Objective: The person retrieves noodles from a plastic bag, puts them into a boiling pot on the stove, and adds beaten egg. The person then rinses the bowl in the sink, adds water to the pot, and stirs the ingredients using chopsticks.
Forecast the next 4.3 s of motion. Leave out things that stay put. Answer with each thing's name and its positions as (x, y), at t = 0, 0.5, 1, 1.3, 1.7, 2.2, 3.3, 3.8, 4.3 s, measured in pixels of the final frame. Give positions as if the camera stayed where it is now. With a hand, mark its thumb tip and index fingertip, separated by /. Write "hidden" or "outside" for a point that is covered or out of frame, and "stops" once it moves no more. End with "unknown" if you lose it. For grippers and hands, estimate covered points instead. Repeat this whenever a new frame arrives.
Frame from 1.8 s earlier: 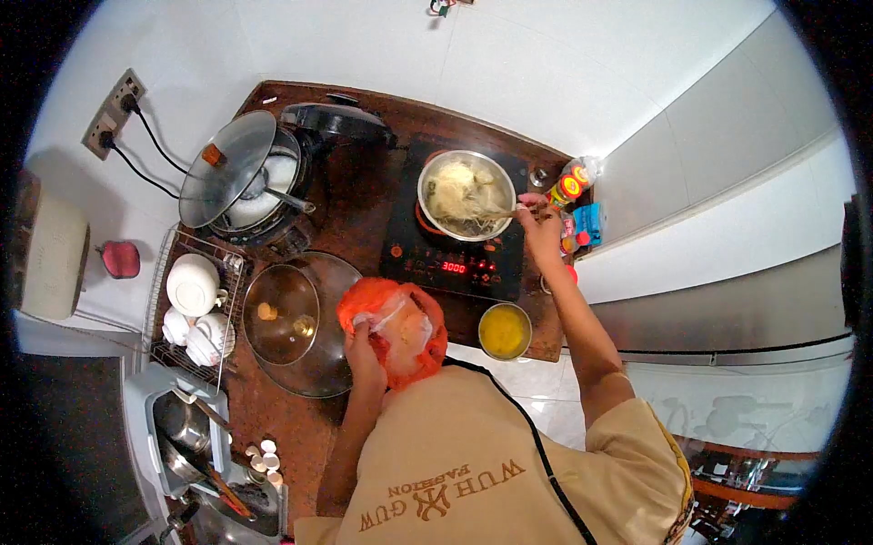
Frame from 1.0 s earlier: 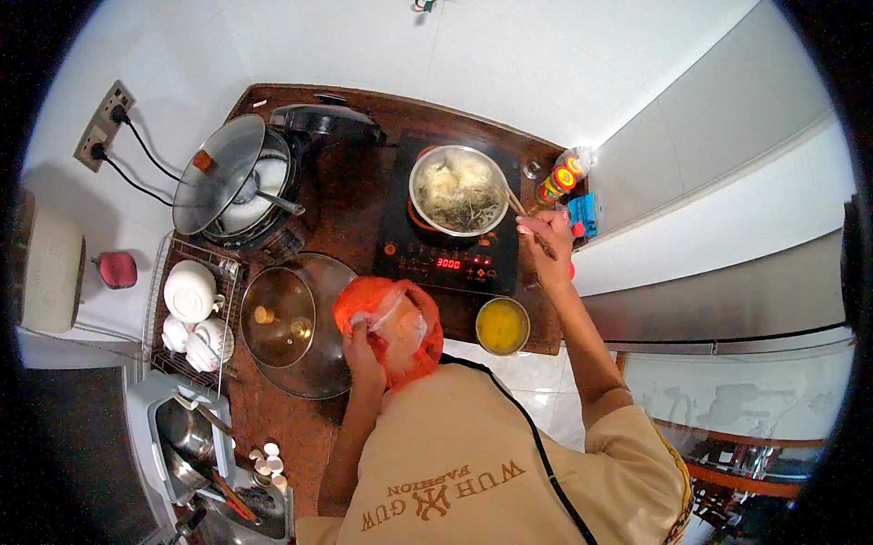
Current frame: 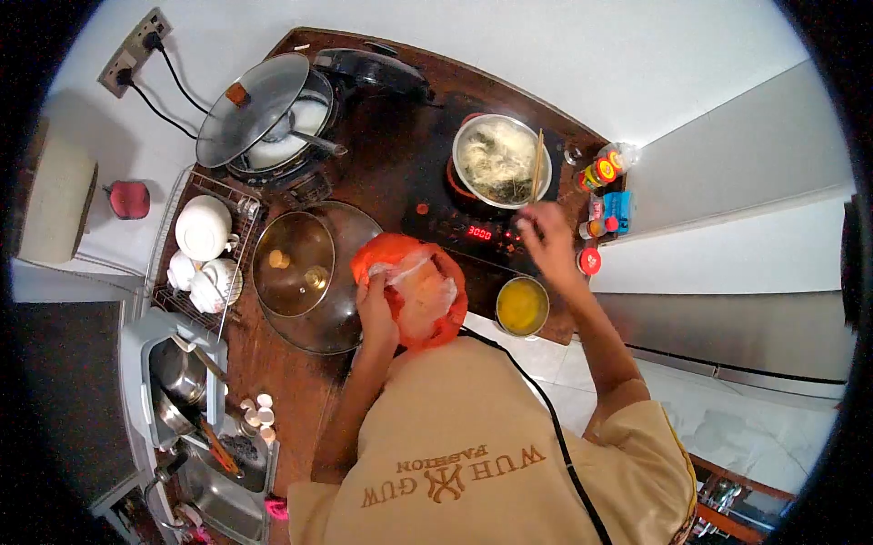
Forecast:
orange plastic bag: (413, 289) (407, 287) (408, 286) (407, 287) (409, 286) (413, 284) (409, 287) (403, 290) (401, 306)
bundle of dried noodles: hidden hidden hidden (425, 279) (440, 280) (497, 182) hidden hidden hidden
left hand: (377, 273)/(381, 263) (373, 269)/(375, 258) (373, 267)/(373, 258) (374, 266)/(377, 258) (371, 259)/(374, 251) (371, 257)/(375, 248) (367, 261)/(376, 257) (385, 269)/(388, 262) (400, 298)/(403, 288)
right hand: (525, 226)/(526, 209) (429, 288)/(431, 287) (430, 290)/(428, 279) (436, 289)/(431, 268) (444, 292)/(434, 278) (496, 184)/(492, 172) (486, 270)/(483, 242) (452, 314)/(452, 303) (416, 332)/(414, 319)

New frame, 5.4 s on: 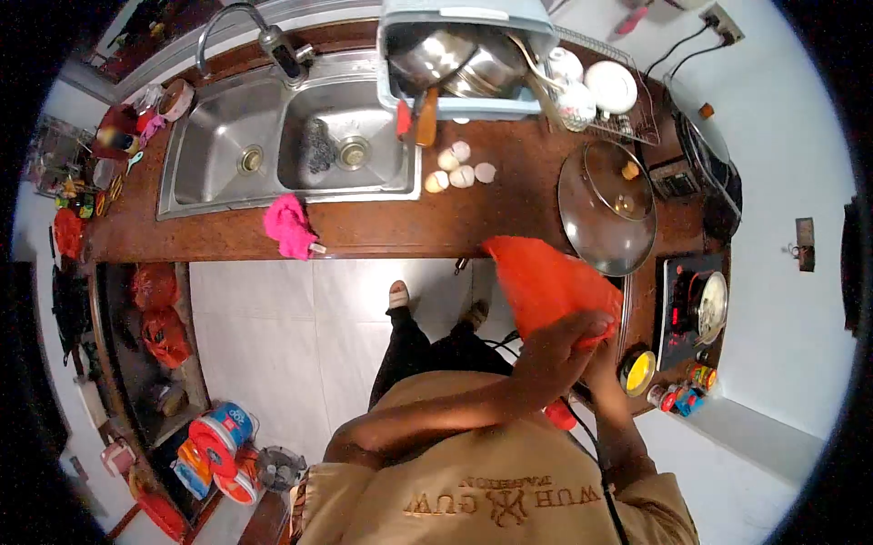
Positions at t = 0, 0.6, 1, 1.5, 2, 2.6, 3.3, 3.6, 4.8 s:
orange plastic bag: (550, 289) (344, 232) (351, 240) (365, 239) (361, 232) (348, 211) (358, 211) (362, 211) (370, 217)
left hand: (597, 339)/(601, 317) (375, 222)/(365, 193) (329, 232)/(340, 220) (357, 239)/(344, 209) (363, 193)/(359, 188) (385, 205)/(387, 214) (384, 222)/(385, 212) (385, 225)/(384, 214) (395, 272)/(390, 267)
right hand: (604, 321)/(588, 303) (386, 212)/(382, 201) (361, 213)/(355, 189) (422, 248)/(425, 217) (409, 201)/(411, 193) (372, 189)/(373, 179) (382, 187)/(381, 190) (363, 189)/(372, 201) (398, 162)/(404, 164)

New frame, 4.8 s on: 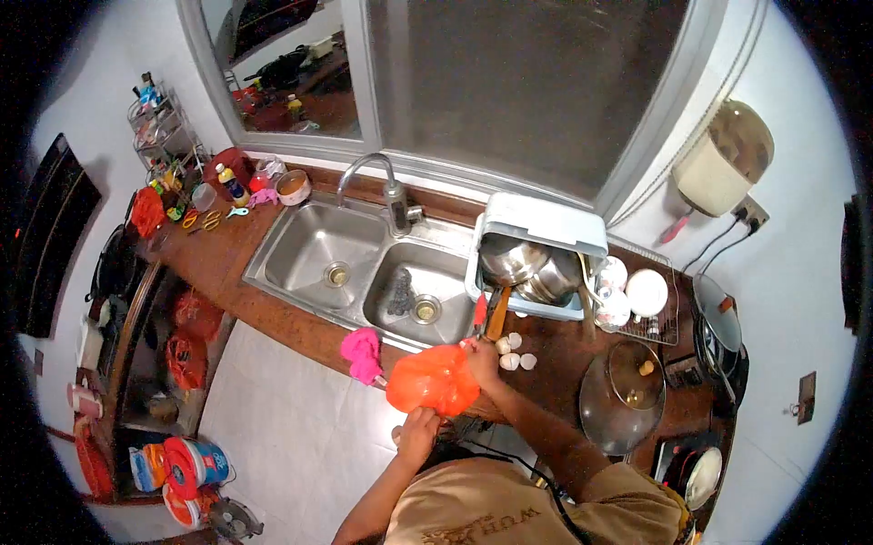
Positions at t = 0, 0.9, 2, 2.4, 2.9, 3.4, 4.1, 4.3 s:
orange plastic bag: (432, 380) (318, 438) (177, 467) (156, 491) (152, 503) (174, 512) stops
left hand: (440, 426)/(438, 422) (354, 430)/(357, 416) (188, 456)/(180, 459) (151, 489)/(154, 492) (179, 535)/(181, 534) (184, 537)/(188, 536) (190, 529)/(192, 527) (190, 530)/(193, 528)
right hand: (465, 344)/(469, 346) (316, 436)/(312, 434) (171, 461)/(171, 460) (158, 481)/(156, 483) (151, 501)/(153, 500) (174, 507)/(175, 508) (177, 492)/(176, 493) (174, 498)/(175, 501)

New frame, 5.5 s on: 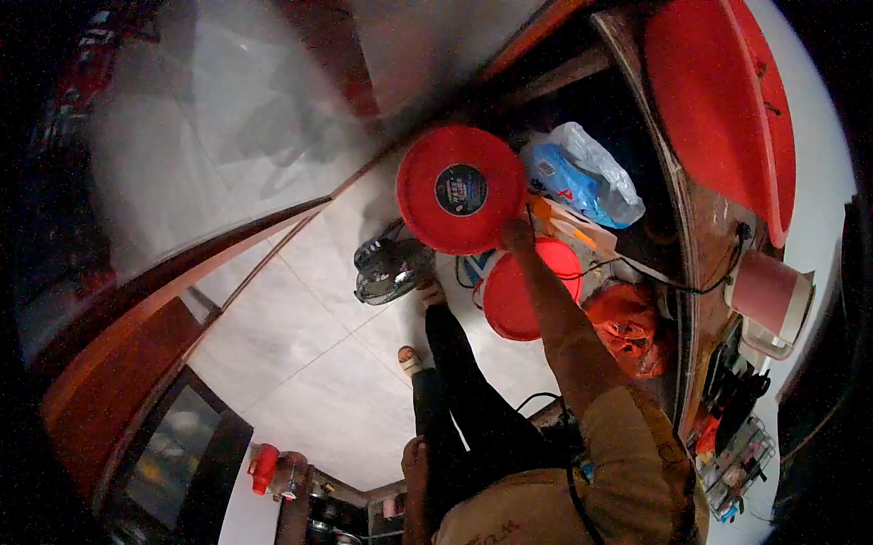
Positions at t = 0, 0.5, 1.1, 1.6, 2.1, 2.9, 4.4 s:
left hand: (419, 446)/(421, 440) (412, 455)/(412, 448) (397, 495)/(395, 490) (423, 506)/(424, 501) (393, 533)/(394, 528) outside outside
right hand: (507, 228)/(510, 226) (466, 330)/(465, 318) (460, 415)/(462, 403) (376, 462)/(379, 451) (304, 516)/(299, 512) outside outside

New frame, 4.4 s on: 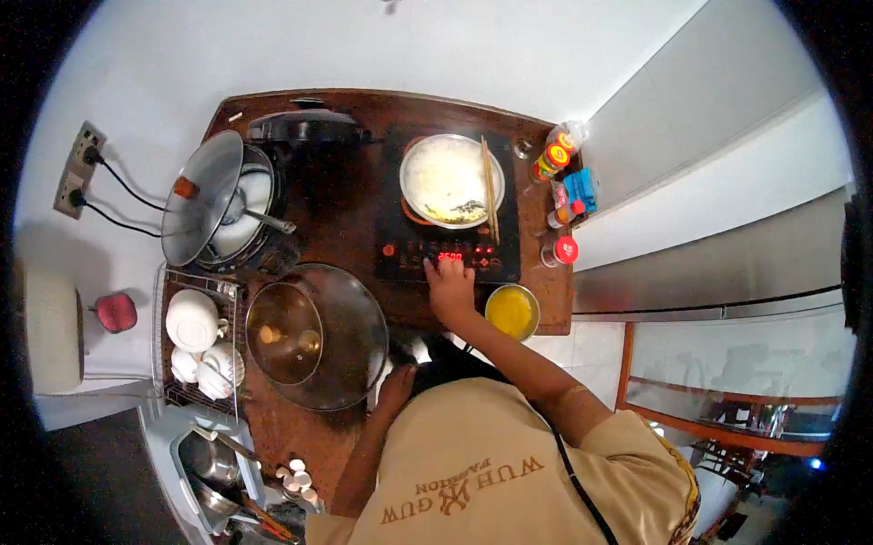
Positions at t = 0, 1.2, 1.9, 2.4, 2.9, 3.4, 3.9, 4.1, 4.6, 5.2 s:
pair of wooden chopsticks: (490, 188) (553, 197) (531, 184) (498, 168) (502, 191) (502, 170) (503, 191) (489, 164) (497, 197) (499, 188)
small metal egg bowl: (510, 312) (510, 312) (510, 312) (510, 312) (514, 310) (510, 318) (494, 321) (480, 325) (457, 325) (448, 319)
left hand: (413, 370)/(410, 367) (449, 281)/(434, 265) (476, 305)/(469, 297) (491, 314)/(479, 293) (495, 321)/(485, 297) (492, 328)/(484, 304) (477, 336)/(463, 314) (463, 341)/(449, 315) (441, 343)/(423, 321) (433, 339)/(411, 317)
right hand: (436, 281)/(429, 260) (569, 218)/(566, 206) (539, 182)/(536, 175) (523, 164)/(520, 158) (514, 178)/(513, 175) (536, 165)/(535, 163) (521, 181)/(518, 178) (514, 161)/(513, 157) (511, 187)/(509, 185) (514, 189)/(513, 186)

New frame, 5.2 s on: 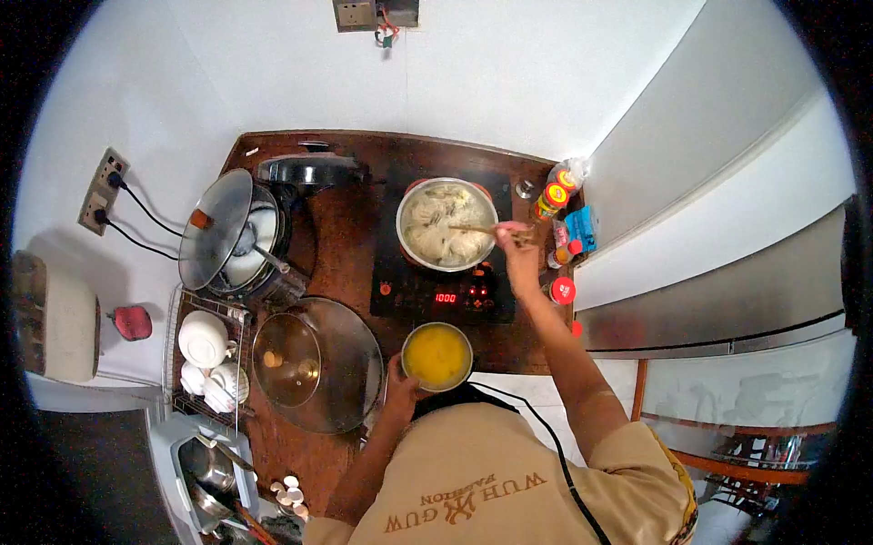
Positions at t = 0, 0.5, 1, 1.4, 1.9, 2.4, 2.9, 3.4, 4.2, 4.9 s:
pair of wooden chopsticks: (491, 230) (508, 240) (480, 322) (488, 309) (522, 286) (515, 300) (509, 290) (503, 248) (479, 251) (521, 242)
small metal egg bowl: (436, 357) (430, 339) (426, 314) (434, 307) (448, 297) (452, 302) (446, 280) (457, 234) (440, 227) (453, 203)
left hand: (421, 375)/(403, 353) (416, 364)/(399, 344) (412, 339)/(393, 318) (418, 331)/(402, 313) (430, 324)/(412, 302) (438, 326)/(420, 306) (432, 304)/(407, 284) (444, 251)/(416, 238) (434, 250)/(404, 231) (448, 237)/(436, 199)
right hand: (500, 232)/(501, 230) (529, 249)/(530, 242) (494, 316)/(492, 313) (507, 301)/(503, 297) (544, 284)/(542, 278) (528, 294)/(526, 288) (522, 285)/(517, 281) (513, 243)/(511, 240) (498, 249)/(496, 246) (531, 245)/(530, 239)

